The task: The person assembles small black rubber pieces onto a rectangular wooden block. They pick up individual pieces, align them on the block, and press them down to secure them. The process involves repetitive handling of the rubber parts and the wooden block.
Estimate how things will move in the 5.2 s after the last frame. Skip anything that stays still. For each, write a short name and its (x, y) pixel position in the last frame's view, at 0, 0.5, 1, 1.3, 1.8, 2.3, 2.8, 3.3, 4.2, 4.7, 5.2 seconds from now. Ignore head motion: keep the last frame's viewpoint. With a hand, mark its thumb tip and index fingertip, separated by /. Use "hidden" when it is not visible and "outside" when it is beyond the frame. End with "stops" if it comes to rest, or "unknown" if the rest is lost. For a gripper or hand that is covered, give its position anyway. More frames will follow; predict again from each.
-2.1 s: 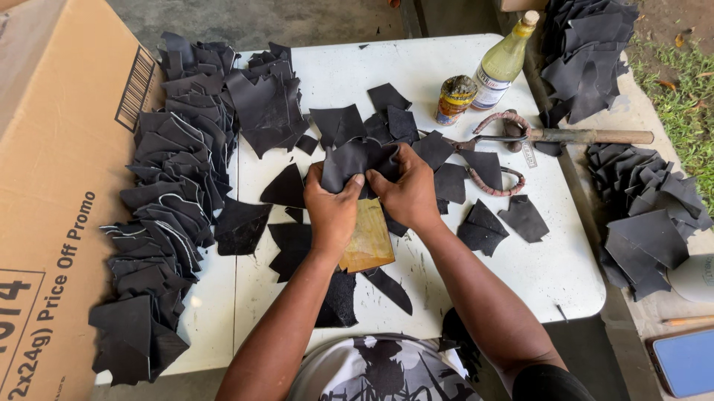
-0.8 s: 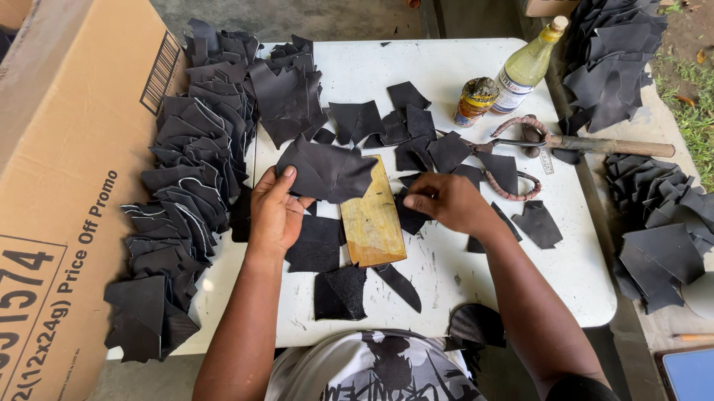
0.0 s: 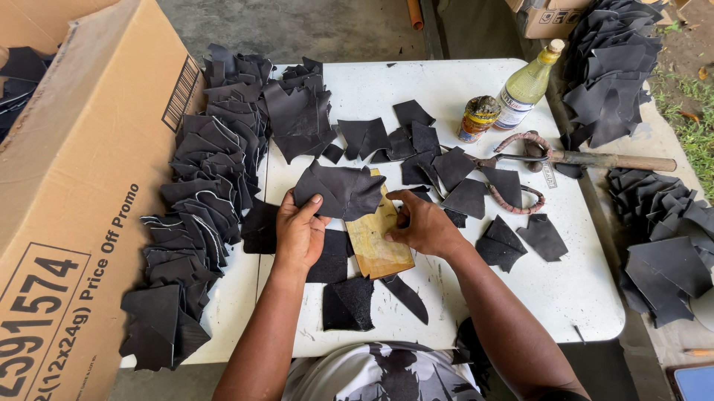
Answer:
large black patchwork rubber piece: (339, 190) (366, 207) (380, 215) (379, 190) (383, 177) (376, 166) (381, 161) (389, 156) (379, 159) (331, 134) (296, 101)
flat rectangular yellowish wooden block: (377, 227) (373, 219) (383, 220) (372, 192) (376, 171) (374, 164) (377, 160) (386, 159) (376, 166) (422, 138) (425, 191)
left hand: (319, 198)/(314, 181) (352, 213)/(345, 209) (361, 196)/(360, 190) (367, 161)/(371, 150) (369, 137)/(367, 132) (369, 125)/(374, 123) (367, 123)/(373, 118) (366, 138)/(368, 132) (355, 122)/(361, 116) (308, 124)/(302, 106) (296, 96)/(284, 68)
right hand: (387, 242)/(393, 196) (385, 220)/(402, 183) (402, 195)/(420, 173) (420, 169)/(409, 167) (428, 168)/(417, 150) (393, 193)/(390, 182) (404, 189)/(400, 179) (407, 185)/(403, 176) (400, 190)/(399, 182) (446, 147)/(437, 144) (446, 174)/(445, 161)

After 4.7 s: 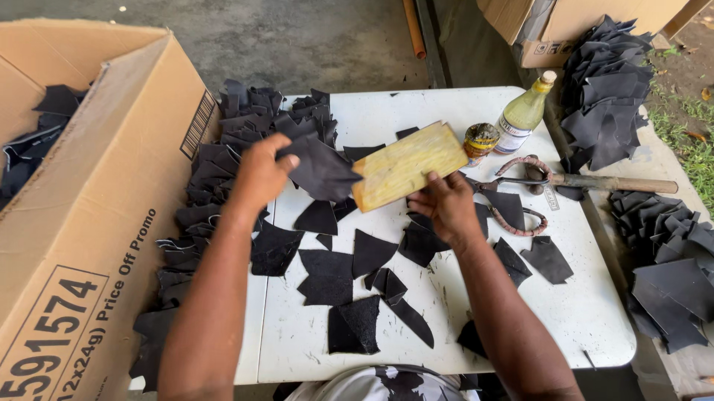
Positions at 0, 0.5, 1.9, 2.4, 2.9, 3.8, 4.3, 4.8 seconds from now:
large black patchwork rubber piece: (319, 167) (286, 137) (287, 145) stops
flat rectangular yellowish wooden block: (408, 166) (415, 217) (429, 236) (429, 236) (429, 236) (390, 213) stops
notched black rubber piece with a seam: (326, 277) (326, 277) (324, 262) (264, 224) (436, 180) (384, 215) (378, 214) (374, 216)
four-sided black rubber scrap with curved edge: (371, 252) (371, 252) (363, 232) (412, 201) (343, 284) stops
left hand: (299, 157)/(292, 140) (287, 131)/(275, 106) (312, 265)/(306, 258) (257, 246)/(254, 251) (372, 219)/(362, 196) (339, 175)/(378, 182) (371, 206)/(375, 187) (371, 216)/(374, 205)
right hand: (433, 173)/(424, 170) (435, 199)/(434, 186) (374, 222)/(374, 209) (416, 190)/(419, 179) (449, 195)/(446, 178) (398, 218)/(402, 209) (402, 219)/(399, 201) (393, 228)/(391, 206)

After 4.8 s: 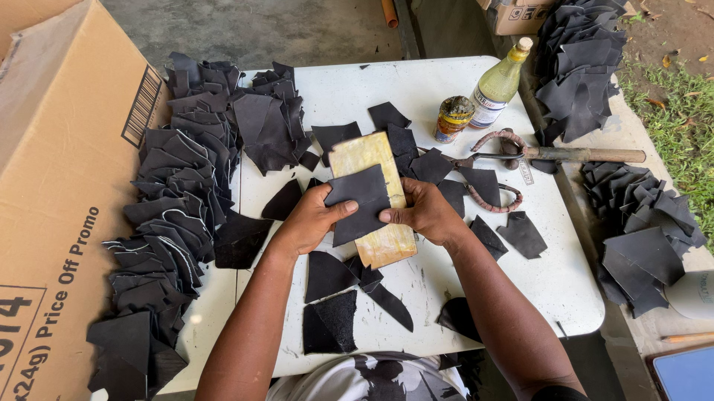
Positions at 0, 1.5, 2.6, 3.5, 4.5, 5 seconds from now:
flat rectangular yellowish wooden block: (373, 200) (301, 198) (301, 199) (338, 232) (335, 220) (295, 201)
notched black rubber piece with a seam: (358, 204) (289, 208) (288, 211) (324, 232) (323, 223) (281, 209)
narrow blade-shaped black rubber strip: (390, 305) (390, 305) (391, 277) (360, 216) (385, 210) (375, 268)
left hand: (355, 204)/(358, 191) (290, 211)/(288, 194) (290, 213)/(287, 200) (326, 235)/(325, 215) (324, 225)/(323, 207) (285, 211)/(279, 193)
right hand: (379, 217)/(377, 192) (446, 176)/(456, 176) (391, 290)/(390, 270) (368, 205)/(369, 188) (397, 206)/(400, 189) (420, 212)/(425, 204)

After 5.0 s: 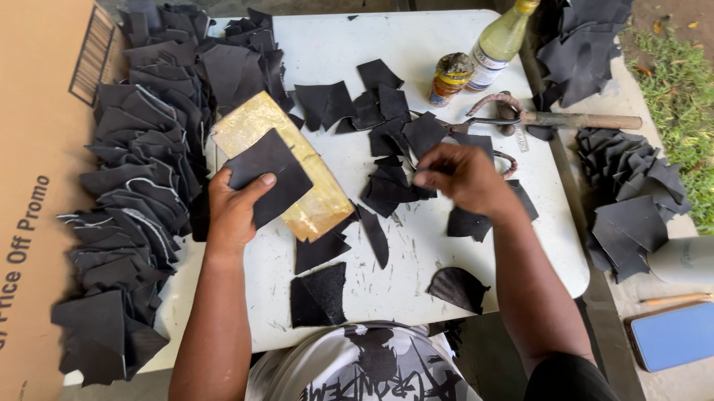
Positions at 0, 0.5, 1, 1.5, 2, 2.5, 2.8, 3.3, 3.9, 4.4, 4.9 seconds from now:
flat rectangular yellowish wooden block: (283, 167) (305, 182) (304, 181) (285, 175) (287, 176) (314, 187) (326, 194) (311, 182) (274, 169) (264, 166) (262, 172)
notched black rubber piece with a seam: (267, 176) (289, 187) (288, 186) (269, 180) (272, 182) (299, 190) (310, 195) (294, 186) (257, 176) (248, 174) (243, 177)
tapered black rubber scrap: (476, 146) (476, 146) (476, 146) (476, 146) (484, 132) (393, 164) (355, 179) (372, 167) (373, 155) (328, 177) (328, 177)
oblong dark gray rubber scrap: (523, 200) (523, 200) (446, 209) (429, 225) stops
pointed black rubber piece with seams: (469, 222) (469, 222) (431, 232) (397, 257) stops
left hand: (272, 178)/(264, 158) (293, 188)/(289, 166) (291, 186)/(286, 168) (272, 182)/(265, 159) (273, 182)/(266, 162) (302, 191)/(299, 171) (313, 197)/(311, 176) (298, 189)/(295, 170) (261, 178)/(250, 154) (251, 176)/(242, 151) (244, 180)/(241, 153)
right hand: (418, 181)/(423, 173) (509, 182)/(518, 168) (427, 236)/(433, 207) (500, 141)/(506, 127) (488, 140)/(493, 127) (414, 169)/(408, 159) (376, 180)/(373, 169) (391, 169)/(388, 159) (392, 159)/(389, 139) (394, 174)/(394, 167) (400, 241)/(385, 210)

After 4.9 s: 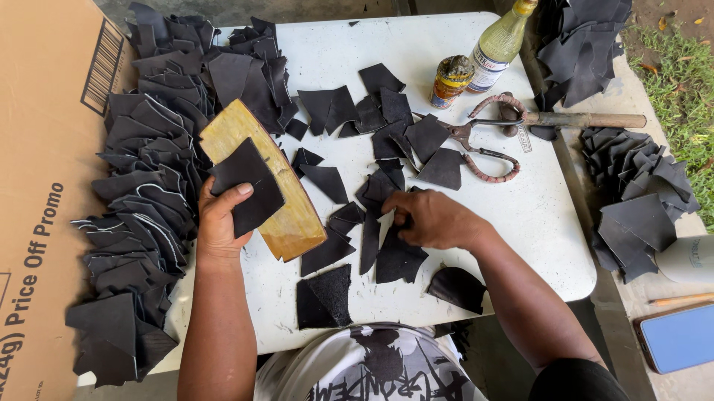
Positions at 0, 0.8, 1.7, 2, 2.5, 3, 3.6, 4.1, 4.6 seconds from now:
flat rectangular yellowish wooden block: (263, 180) (244, 175) (258, 173) (266, 170) (274, 175) (305, 198) (305, 207) stops
notched black rubber piece with a seam: (245, 186) (227, 186) (241, 183) (252, 181) (261, 183) (290, 200) (306, 184) (305, 200) (302, 202)
pointed black rubber piece with seams: (399, 260) (399, 260) (416, 237) (418, 251) (403, 269) stops
left hand: (246, 189)/(243, 163) (231, 188)/(222, 159) (244, 184)/(235, 159) (257, 181)/(247, 160) (224, 167)/(244, 157) (286, 190)/(286, 173) (258, 178)/(284, 170) (261, 178)/(287, 169) (281, 182)/(291, 174)
right hand: (400, 246)/(385, 215) (395, 163)/(386, 151) (434, 223)/(420, 200) (439, 235)/(422, 227) (415, 219)/(406, 203) (341, 199)/(339, 166) (343, 191)/(340, 176) (333, 207)/(339, 201) (344, 199)/(341, 188)

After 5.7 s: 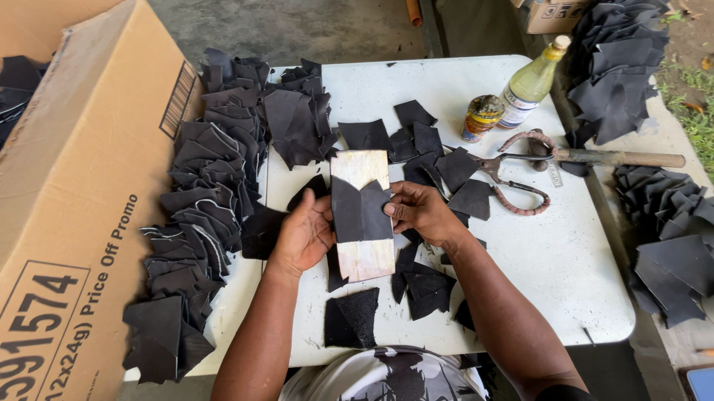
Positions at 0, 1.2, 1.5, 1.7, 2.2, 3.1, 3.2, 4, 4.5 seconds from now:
notched black rubber piece with a seam: (361, 211) (362, 210) (356, 210) (356, 211) (356, 207) (359, 205) (356, 206) (345, 206) (331, 190)
large scissors with wrapped handles: (496, 167) (496, 167) (496, 167) (496, 167) (496, 167) (496, 167) (496, 167) (500, 177) (533, 156)
left hand: (307, 191)/(345, 197) (327, 205)/(343, 197) (318, 201)/(340, 205) (318, 198)/(343, 203) (325, 200)/(344, 196) (359, 215)/(351, 194) (356, 215)/(338, 185) (332, 207)/(315, 173) (342, 211)/(332, 181)
right hand: (386, 207)/(383, 193) (389, 208)/(384, 194) (382, 212)/(381, 198) (383, 210)/(381, 197) (383, 208)/(382, 195) (384, 206)/(385, 194) (393, 206)/(396, 192) (534, 177)/(527, 164) (549, 165)/(561, 142)

